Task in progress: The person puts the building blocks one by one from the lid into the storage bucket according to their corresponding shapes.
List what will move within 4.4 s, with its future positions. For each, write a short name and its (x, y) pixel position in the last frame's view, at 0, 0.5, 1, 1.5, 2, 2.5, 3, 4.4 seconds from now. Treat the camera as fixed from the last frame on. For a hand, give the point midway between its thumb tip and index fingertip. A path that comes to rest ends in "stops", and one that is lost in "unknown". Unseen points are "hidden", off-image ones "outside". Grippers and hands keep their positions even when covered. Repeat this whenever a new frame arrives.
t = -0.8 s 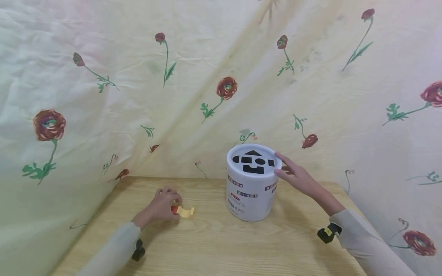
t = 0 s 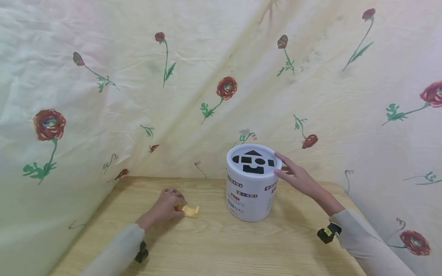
yellow arch block: (191, 211) (192, 210) (197, 203) (198, 180) (209, 159) (236, 160) (252, 166) (255, 169)
left hand: (192, 210) (195, 211) (199, 202) (200, 178) (210, 159) (235, 157) (252, 164) (256, 165)

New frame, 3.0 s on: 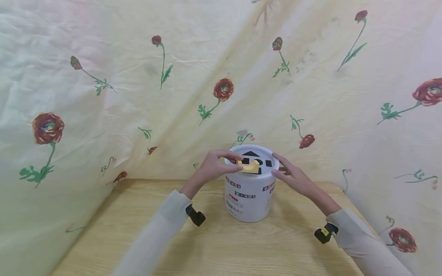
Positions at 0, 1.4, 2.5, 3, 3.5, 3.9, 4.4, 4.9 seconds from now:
left hand: (249, 164) (254, 165) (253, 165) (253, 166) (252, 164) (248, 162) (231, 166) (204, 188)

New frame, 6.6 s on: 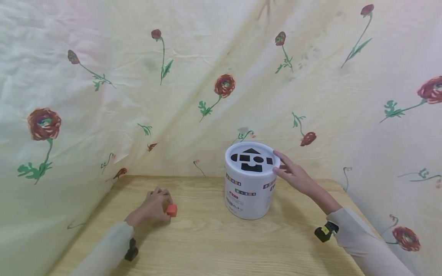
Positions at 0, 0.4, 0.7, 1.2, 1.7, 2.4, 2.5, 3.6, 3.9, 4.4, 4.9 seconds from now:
red cube block: (171, 210) (174, 210) (179, 208) (189, 199) (198, 186) (209, 168) (211, 165) (233, 153) (235, 152) (239, 151) (243, 151)
left hand: (177, 213) (179, 212) (184, 211) (195, 202) (203, 188) (214, 170) (216, 167) (238, 156) (240, 154) (245, 154) (249, 154)

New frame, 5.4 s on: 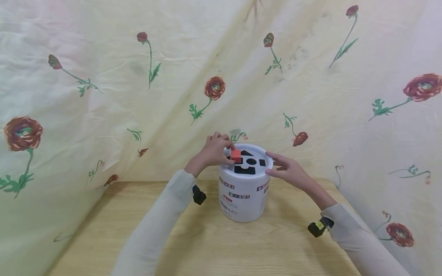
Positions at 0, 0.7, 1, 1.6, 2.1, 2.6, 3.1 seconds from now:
red cube block: (236, 155) (237, 157) (238, 167) hidden hidden hidden hidden
left hand: (242, 157) (243, 159) (243, 158) (242, 157) (234, 158) (225, 159) (217, 165)

